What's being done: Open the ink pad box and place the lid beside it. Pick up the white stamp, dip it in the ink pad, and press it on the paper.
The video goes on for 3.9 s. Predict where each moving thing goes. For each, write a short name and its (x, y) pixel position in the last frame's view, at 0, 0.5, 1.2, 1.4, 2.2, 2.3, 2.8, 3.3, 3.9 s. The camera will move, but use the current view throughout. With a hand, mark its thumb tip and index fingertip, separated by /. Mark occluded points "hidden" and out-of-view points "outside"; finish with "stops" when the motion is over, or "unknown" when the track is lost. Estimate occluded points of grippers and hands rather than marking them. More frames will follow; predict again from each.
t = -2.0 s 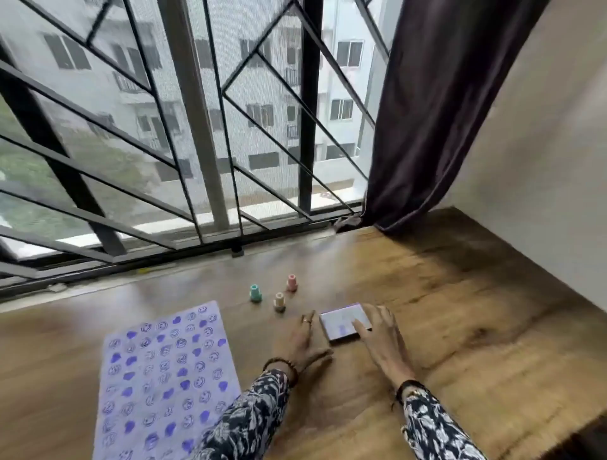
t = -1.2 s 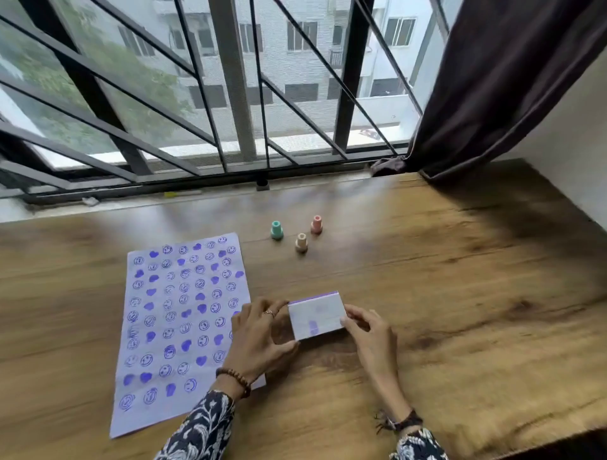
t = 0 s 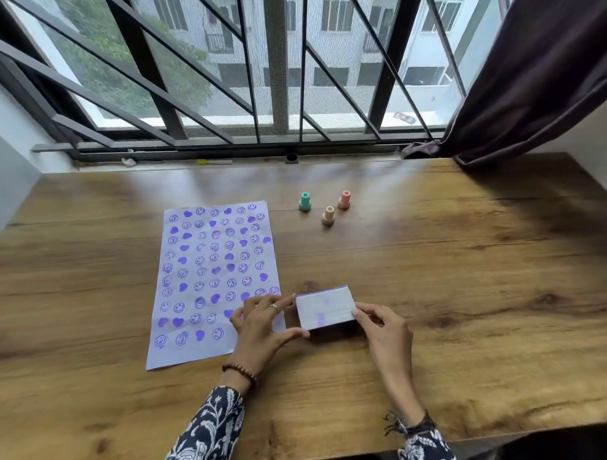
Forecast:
white ink pad lid: (325, 308) (331, 282) (332, 254) (329, 258) stops
white stamp: (328, 215) (328, 215) (328, 215) (328, 215) (328, 215) (329, 215) (334, 211) (336, 266) (336, 296)
white stamp cap with orange sticker: hidden hidden hidden hidden hidden hidden hidden (325, 267) (292, 286)
left hand: (310, 330)/(296, 290) (304, 290)/(305, 279) (305, 249)/(306, 253) (305, 251)/(298, 260) (326, 226)/(321, 211) (329, 224)/(323, 212) (331, 221)/(327, 211) (326, 283)/(326, 260) (296, 294)/(300, 277)
right hand: (354, 311)/(352, 303) (363, 293)/(360, 276) (353, 247)/(354, 242) (350, 249)/(350, 247) (338, 222)/(340, 211) (334, 221)/(335, 209) (329, 215)/(333, 208) (337, 269)/(332, 260) (347, 294)/(333, 294)

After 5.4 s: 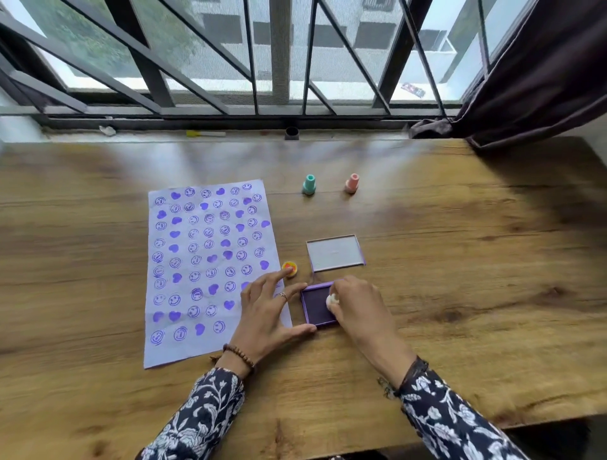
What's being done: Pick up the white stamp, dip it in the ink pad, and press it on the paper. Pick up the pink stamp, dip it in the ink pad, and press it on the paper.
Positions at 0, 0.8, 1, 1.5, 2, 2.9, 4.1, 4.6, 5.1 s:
white stamp: (333, 302) (241, 328) (234, 327) (238, 322) (272, 301) (338, 263) (341, 212) (333, 199) (332, 196)
white stamp cap with orange sticker: (289, 269) (289, 269) (289, 269) (289, 269) (289, 269) (315, 261) hidden hidden hidden
left hand: (317, 327)/(307, 282) (216, 314)/(230, 290) (216, 318)/(229, 292) (216, 318)/(229, 292) (224, 310)/(234, 289) (316, 266)/(323, 258) (339, 219)/(334, 214) (334, 197)/(330, 194) (342, 200)/(338, 206)
right hand: (335, 290)/(333, 292) (236, 324)/(238, 318) (226, 335)/(229, 325) (238, 317)/(240, 315) (268, 300)/(264, 299) (335, 268)/(337, 254) (344, 224)/(343, 211) (335, 201)/(335, 190) (354, 204)/(356, 196)

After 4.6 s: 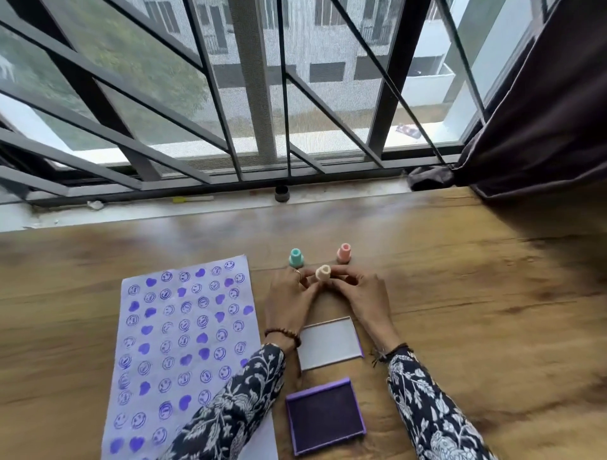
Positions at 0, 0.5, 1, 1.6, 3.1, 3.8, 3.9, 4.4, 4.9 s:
pink stamp: (343, 252) (343, 252) (343, 253) (366, 290) (337, 436) (332, 424) (333, 421) (239, 458) (220, 459)
pink stamp cap: hidden hidden hidden (355, 289) (283, 386) (286, 389) (284, 392) (186, 397) (192, 400)
left hand: (323, 275)/(319, 270) (330, 283)/(327, 290) (347, 272)/(356, 283) (351, 292)/(355, 281) (287, 388)/(290, 385) (291, 392)/(292, 394) (288, 394)/(290, 396) (190, 402)/(193, 398) (196, 408)/(201, 398)
right hand: (325, 278)/(325, 265) (347, 280)/(348, 274) (350, 267)/(348, 250) (357, 300)/(360, 282) (333, 436)/(331, 432) (338, 407)/(339, 413) (340, 407)/(341, 407) (240, 445)/(240, 440) outside

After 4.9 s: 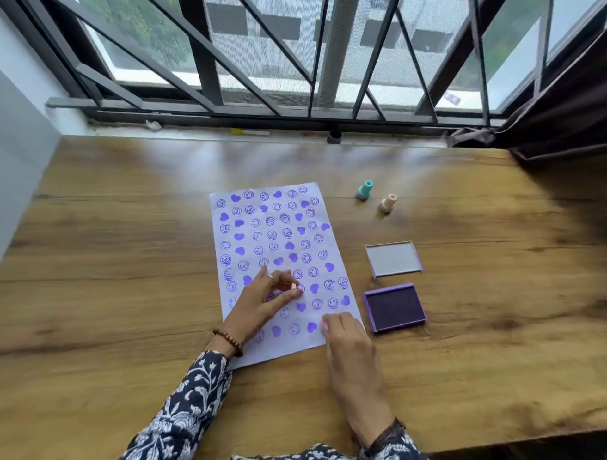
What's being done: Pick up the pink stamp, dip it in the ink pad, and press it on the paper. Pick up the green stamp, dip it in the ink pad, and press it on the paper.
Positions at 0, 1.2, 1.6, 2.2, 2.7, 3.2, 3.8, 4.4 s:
pink stamp: (324, 326) (373, 303) (397, 300) (423, 263) (429, 212) (411, 192) stops
pink stamp cap: (294, 286) (355, 301) (382, 297) hidden hidden hidden hidden hidden
left hand: (300, 291)/(299, 286) (353, 300)/(364, 301) (385, 302)/(391, 303) (415, 281)/(410, 265) (429, 220)/(430, 216) (425, 219)/(413, 192) (375, 221)/(380, 218) (362, 200)/(359, 189)
right hand: (325, 353)/(318, 338) (378, 316)/(383, 300) (403, 313)/(411, 294) (452, 267)/(434, 256) (430, 217)/(435, 204) (418, 200)/(417, 191) (391, 213)/(388, 209) (365, 209)/(361, 200)

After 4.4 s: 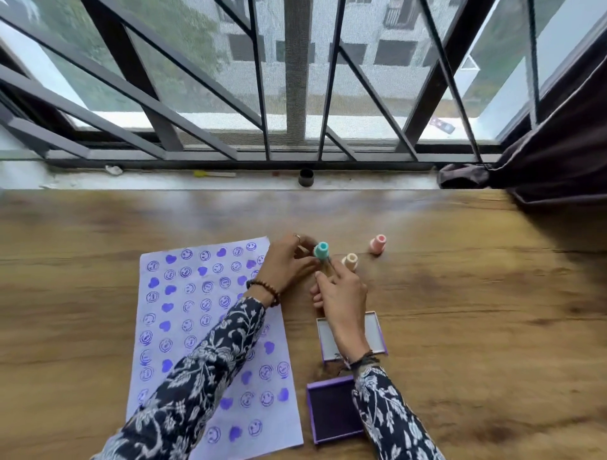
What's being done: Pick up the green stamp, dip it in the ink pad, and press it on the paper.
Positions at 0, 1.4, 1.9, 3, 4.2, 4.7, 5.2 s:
green stamp: (322, 251) (396, 422) (371, 424) (281, 437) (303, 415) (268, 430) (295, 413)
green stamp cap: hidden (323, 415) (319, 399) (229, 398) (228, 399) (262, 413) hidden
left hand: (318, 259)/(316, 245) (334, 429)/(318, 415) (329, 414)/(314, 397) (221, 388)/(223, 382) (225, 388)/(227, 385) (259, 398)/(262, 412) (297, 421)/(278, 413)
right hand: (319, 271)/(315, 260) (387, 419)/(391, 415) (359, 431)/(364, 421) (273, 433)/(279, 416) (299, 415)/(296, 403) (267, 453)/(266, 433) (292, 394)/(292, 395)

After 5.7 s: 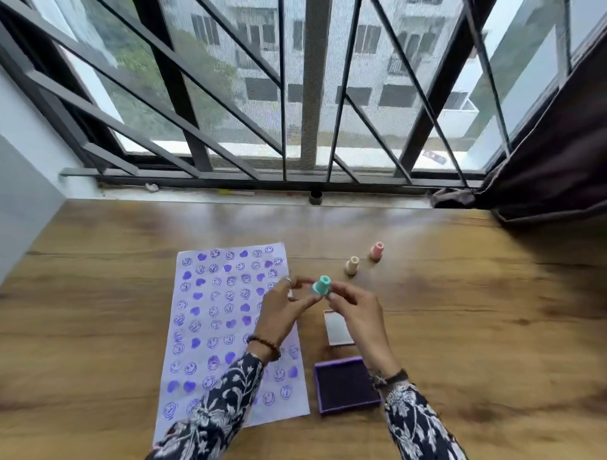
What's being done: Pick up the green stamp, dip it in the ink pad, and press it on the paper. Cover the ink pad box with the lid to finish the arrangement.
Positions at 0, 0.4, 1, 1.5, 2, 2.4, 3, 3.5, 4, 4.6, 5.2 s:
white ink pad lid: (340, 328) (340, 328) (355, 328) (361, 335) (354, 363) (354, 419) (372, 420) (355, 419) (350, 402) (344, 382) (349, 377)
green stamp: (322, 285) (316, 251) stops
left hand: (322, 295)/(318, 283) (317, 255)/(306, 246) (316, 318)/(313, 319) (332, 325)/(331, 325) (310, 350)/(315, 352) (320, 420)/(320, 416) (320, 426)/(303, 346) (323, 406)/(308, 334) (320, 407)/(307, 333) (325, 410)/(308, 333) (321, 402)/(316, 372)
right hand: (328, 295)/(321, 281) (325, 273)/(317, 248) (384, 320)/(376, 311) (389, 335)/(386, 321) (388, 359)/(387, 352) (343, 449)/(369, 403) (340, 450)/(380, 425) (324, 450)/(366, 424) (324, 434)/(369, 396) (315, 407)/(369, 366) (380, 397)/(378, 374)

